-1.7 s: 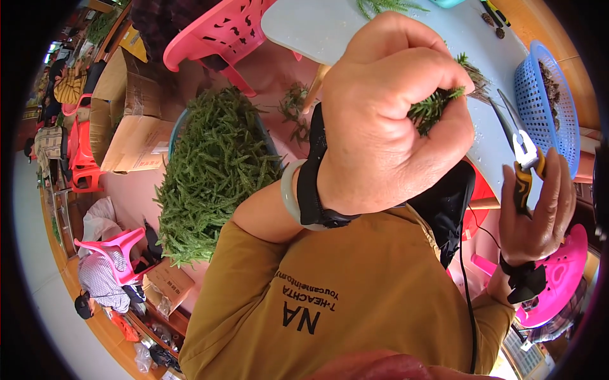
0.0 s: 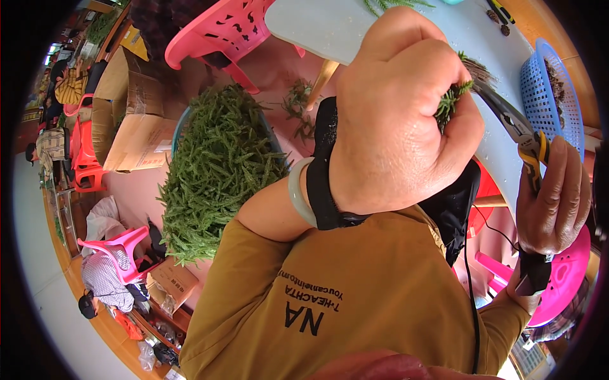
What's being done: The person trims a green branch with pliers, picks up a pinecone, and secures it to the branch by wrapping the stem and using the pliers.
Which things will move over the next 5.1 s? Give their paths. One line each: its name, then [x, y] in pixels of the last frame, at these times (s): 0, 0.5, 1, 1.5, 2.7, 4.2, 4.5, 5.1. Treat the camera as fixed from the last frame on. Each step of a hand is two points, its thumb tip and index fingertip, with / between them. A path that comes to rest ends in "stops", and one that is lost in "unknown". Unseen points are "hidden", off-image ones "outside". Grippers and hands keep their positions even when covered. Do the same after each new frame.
green leafy branch: hidden hidden [452, 96] [447, 97] [452, 101] [450, 90] [458, 93] [467, 91]
pliers with yellow and black handles: hidden [530, 140] [528, 138] [521, 143] [512, 159] [509, 148] [514, 159] [501, 149]

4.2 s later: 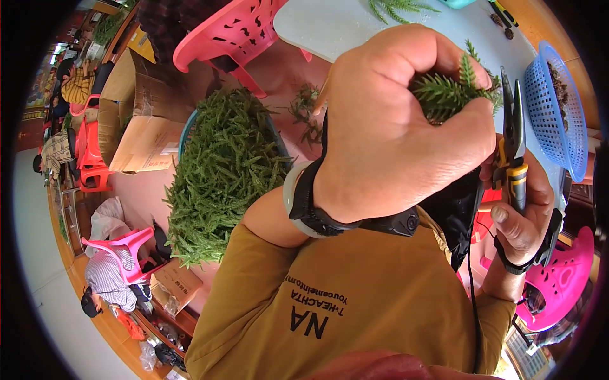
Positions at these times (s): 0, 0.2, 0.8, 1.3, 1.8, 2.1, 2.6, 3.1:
green leafy branch: [457, 95] [464, 98] [473, 96] [473, 100] [471, 100] [474, 105] [471, 60] [471, 60]
pliers with yellow and black handles: [514, 152] [518, 162] [506, 152] [500, 156] [502, 160] [497, 157] [492, 151] [491, 147]
left hand: [485, 113]/[466, 96] [478, 98]/[466, 83] [458, 98]/[467, 86] [457, 106]/[467, 88] [456, 110]/[468, 87] [456, 110]/[473, 87] [456, 107]/[473, 82] [461, 108]/[478, 86]
right hand: [492, 217]/[504, 142] [494, 226]/[509, 143] [477, 206]/[508, 134] [467, 208]/[505, 136] [466, 210]/[507, 137] [462, 206]/[501, 135] [460, 194]/[497, 134] [461, 183]/[492, 135]

